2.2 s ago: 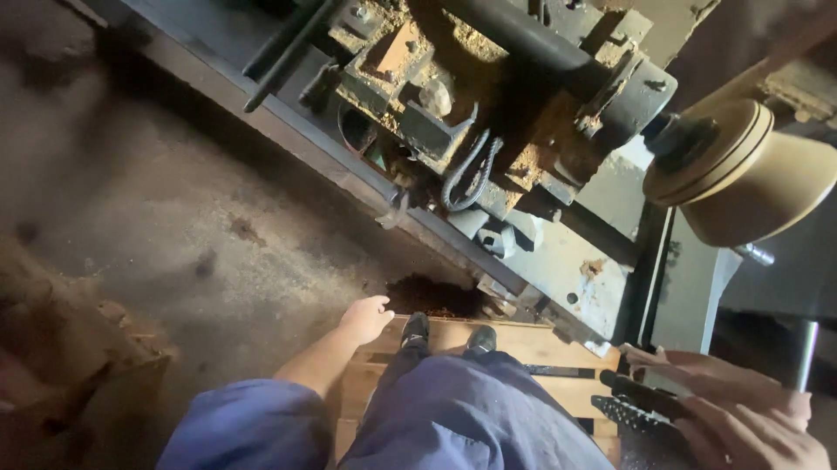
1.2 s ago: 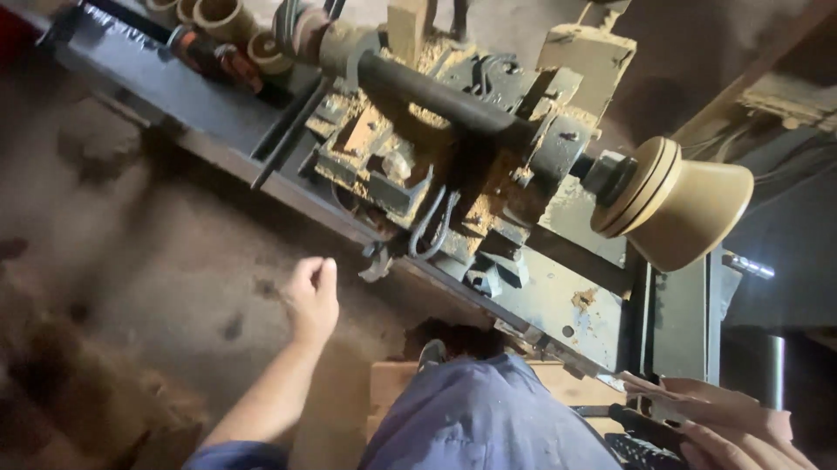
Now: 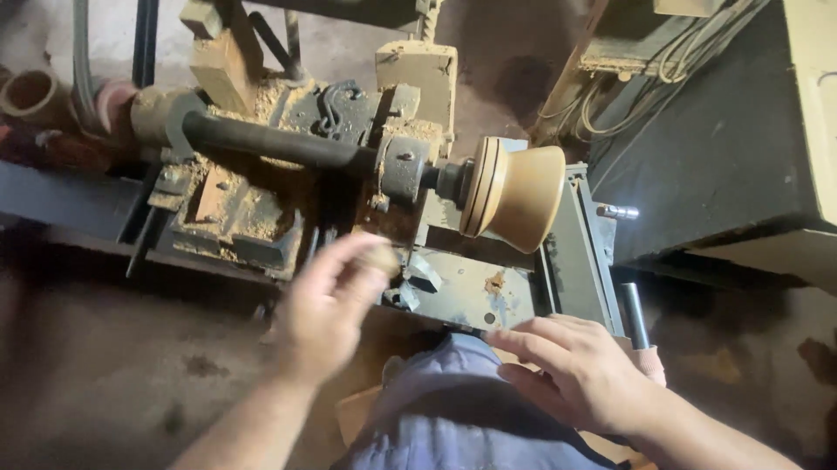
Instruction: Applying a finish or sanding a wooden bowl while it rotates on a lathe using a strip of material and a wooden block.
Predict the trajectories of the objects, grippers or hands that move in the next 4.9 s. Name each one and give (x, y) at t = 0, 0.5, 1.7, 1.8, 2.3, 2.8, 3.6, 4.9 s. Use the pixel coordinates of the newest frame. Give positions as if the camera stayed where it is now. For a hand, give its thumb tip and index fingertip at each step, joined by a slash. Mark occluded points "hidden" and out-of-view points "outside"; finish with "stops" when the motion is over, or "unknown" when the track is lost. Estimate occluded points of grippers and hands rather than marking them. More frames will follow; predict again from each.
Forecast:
small tan wax-like block: (378, 260) (490, 301) (477, 294) (475, 285) (469, 246) (463, 248) (465, 249) (490, 245)
left hand: (378, 271)/(379, 244) (502, 321)/(488, 288) (489, 312)/(478, 274) (486, 299)/(472, 268) (477, 247)/(465, 247) (467, 239)/(460, 254) (474, 246)/(459, 247) (495, 241)/(495, 245)
right hand: (500, 371)/(492, 340) (504, 337)/(503, 284) (494, 297)/(483, 317) (484, 290)/(476, 313) (465, 253)/(458, 283) (457, 256)/(448, 273) (455, 258)/(453, 284) (497, 255)/(481, 270)

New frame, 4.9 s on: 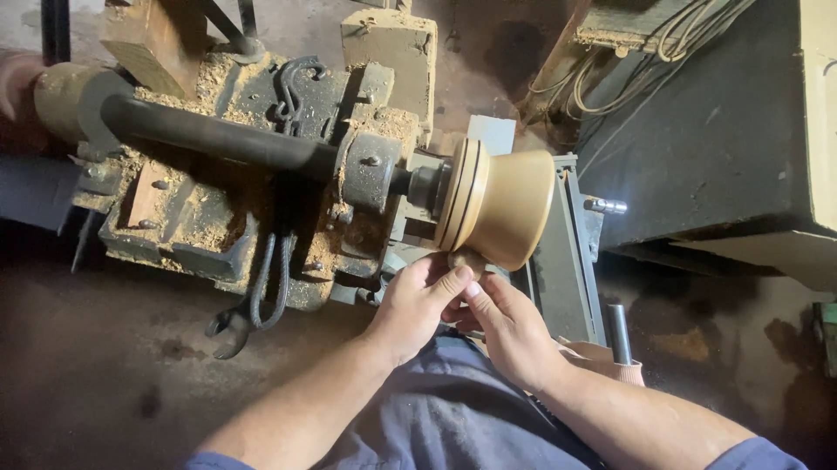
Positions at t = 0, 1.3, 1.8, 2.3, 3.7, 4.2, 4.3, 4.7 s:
small tan wax-like block: (466, 261) (469, 260) (481, 267) (489, 272) (524, 270) (527, 264) (524, 266) (493, 275)
left hand: (468, 269)/(470, 265) (467, 267)/(460, 287) (474, 276)/(469, 290) (492, 274)/(490, 294) (535, 280)/(535, 271) (532, 269)/(527, 260) (532, 271)/(528, 263) (496, 285)/(506, 277)
right hand: (470, 282)/(453, 295) (458, 273)/(441, 291) (467, 278)/(454, 291) (497, 317)/(489, 312) (557, 284)/(529, 280) (556, 279)/(535, 284) (549, 282)/(535, 292) (507, 292)/(516, 306)

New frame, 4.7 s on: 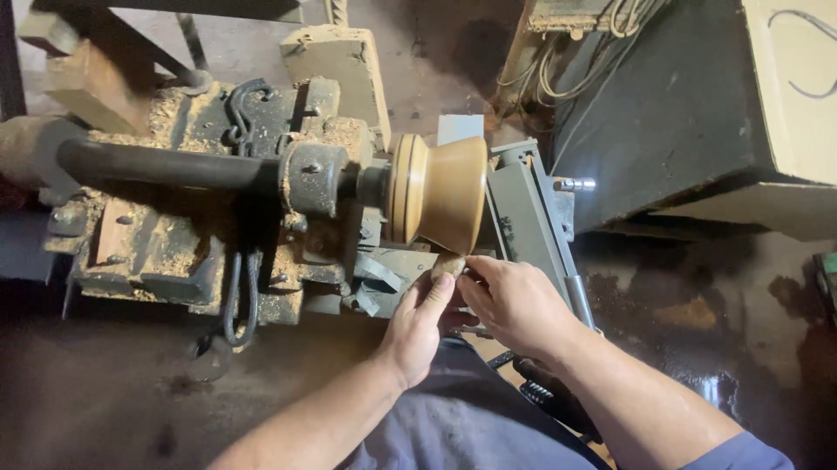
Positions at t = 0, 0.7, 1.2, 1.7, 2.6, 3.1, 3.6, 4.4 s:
small tan wax-like block: (449, 265) (427, 248) (428, 242) (424, 251) (399, 257) (285, 325) (173, 257) (164, 253)
left hand: (448, 274)/(463, 265) (407, 261)/(437, 277) (407, 250)/(440, 259) (406, 258)/(440, 274) (385, 267)/(416, 275) (242, 350)/(246, 326) (149, 276)/(135, 257) (348, 450)/(363, 415)
right hand: (463, 279)/(475, 292) (431, 311)/(421, 265) (435, 308)/(421, 255) (434, 314)/(421, 258) (424, 323)/(399, 269) (397, 390)/(376, 374) (431, 367)/(433, 350) (593, 364)/(629, 392)

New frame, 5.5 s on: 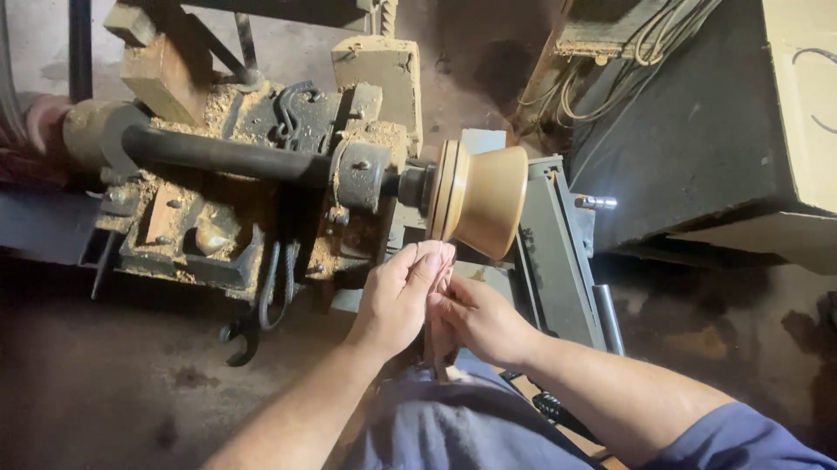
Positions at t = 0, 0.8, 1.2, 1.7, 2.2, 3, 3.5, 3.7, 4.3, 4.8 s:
pink cloth strip: (441, 307) (440, 262) (434, 253) (431, 252) (442, 254) (441, 267) (455, 339) (489, 250) (466, 179) (462, 180)
left hand: (438, 255)/(450, 249) (434, 250)/(447, 249) (421, 237)/(435, 240) (415, 229)/(424, 253) (441, 244)/(451, 245) (426, 271)/(442, 263) (441, 365)/(434, 318) (462, 319)/(466, 289) (437, 272)/(457, 214) (445, 265)/(463, 218)
right hand: (418, 305)/(428, 326) (422, 287)/(423, 305) (413, 283)/(401, 291) (407, 282)/(415, 310) (425, 280)/(417, 300) (430, 295)/(430, 311) (512, 324)/(502, 312) (510, 237)/(520, 227) (465, 161)/(488, 147) (484, 159)/(495, 148)

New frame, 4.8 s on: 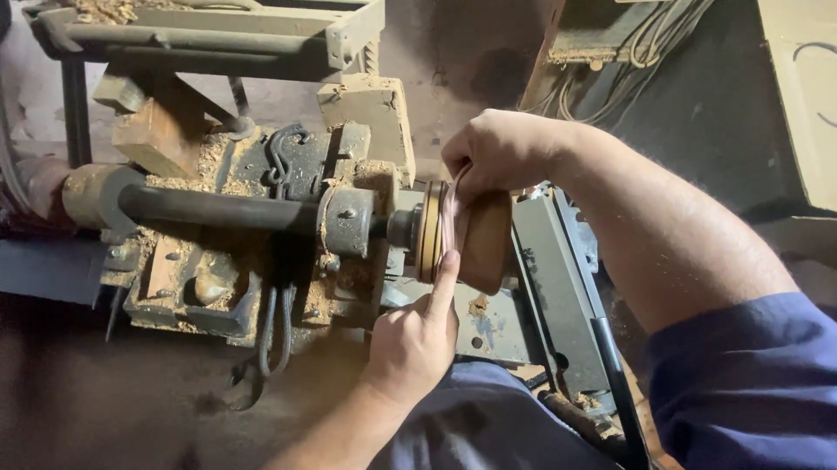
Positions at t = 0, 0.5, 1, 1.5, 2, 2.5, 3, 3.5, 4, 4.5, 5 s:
pink cloth strip: (450, 215) (449, 215) (451, 214) (463, 222) (479, 227) (486, 234) (474, 229) (449, 220) (448, 217) (446, 227) (448, 234)
left hand: (437, 304)/(450, 259) (426, 301)/(449, 260) (447, 306)/(450, 256) (457, 313)/(455, 258) (467, 317)/(469, 261) (478, 321)/(483, 265) (471, 317)/(473, 260) (452, 317)/(452, 259) (428, 313)/(445, 256) (417, 321)/(434, 270) (401, 303)/(428, 271)
right hand: (468, 198)/(477, 186) (461, 201)/(475, 187) (469, 196)/(485, 187) (470, 212)/(493, 204) (493, 212)/(514, 214) (498, 217)/(524, 215) (485, 212)/(517, 207) (450, 208)/(469, 198) (454, 201)/(479, 191) (456, 211)/(476, 202) (463, 217)/(481, 203)

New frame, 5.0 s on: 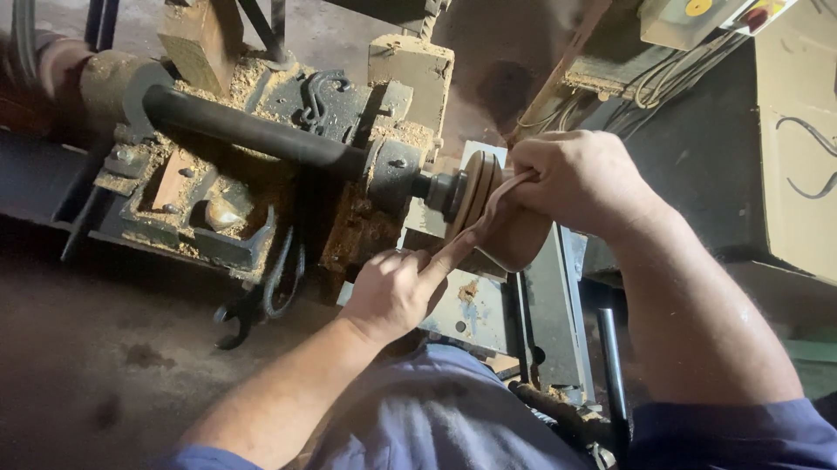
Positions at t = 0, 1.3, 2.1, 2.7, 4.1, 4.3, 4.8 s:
pink cloth strip: (494, 202) (492, 212) (521, 206) (529, 224) (542, 236) (543, 238) (547, 244)
left hand: (431, 263)/(470, 234) (421, 250)/(448, 220) (485, 277)/(499, 222) (496, 275)/(512, 222) (506, 276)/(535, 239) (513, 277)/(539, 238) (517, 298)/(538, 254)
right hand: (511, 189)/(533, 179) (504, 207)/(537, 200) (524, 211)/(565, 214) (537, 223)/(567, 250) (543, 238)/(544, 247) (548, 239)/(545, 247) (553, 239)/(556, 257)

